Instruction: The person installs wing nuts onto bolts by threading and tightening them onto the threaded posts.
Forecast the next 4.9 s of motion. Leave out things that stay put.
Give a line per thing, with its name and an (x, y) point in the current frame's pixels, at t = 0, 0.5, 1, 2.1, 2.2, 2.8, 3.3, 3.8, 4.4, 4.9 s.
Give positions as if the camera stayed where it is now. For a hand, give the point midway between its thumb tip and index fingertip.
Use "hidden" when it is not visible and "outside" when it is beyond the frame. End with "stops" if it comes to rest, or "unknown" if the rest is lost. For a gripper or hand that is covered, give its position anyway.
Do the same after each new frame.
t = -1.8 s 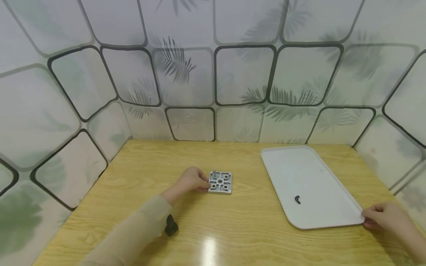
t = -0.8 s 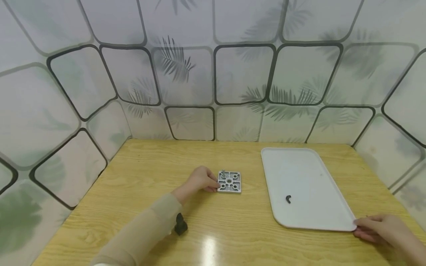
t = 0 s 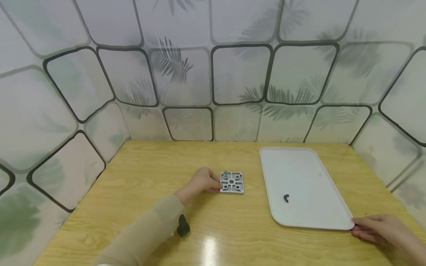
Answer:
black wing nut: (286, 198) (286, 198) (286, 198) (286, 198) (286, 198) (284, 198) (283, 198) (281, 196) (278, 189) (273, 181)

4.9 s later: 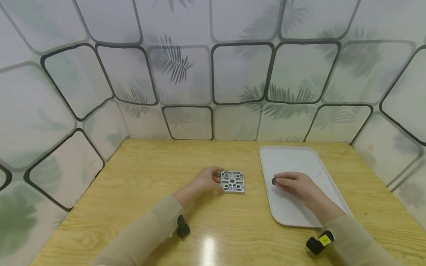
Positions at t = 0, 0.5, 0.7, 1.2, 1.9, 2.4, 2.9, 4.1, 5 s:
black wing nut: (274, 181) (270, 172) (268, 171) (261, 170) (250, 167) (240, 167) (232, 167) (228, 167) (225, 169)
right hand: (273, 179) (270, 171) (268, 169) (261, 167) (249, 167) (241, 169) (232, 169) (229, 167) (226, 169)

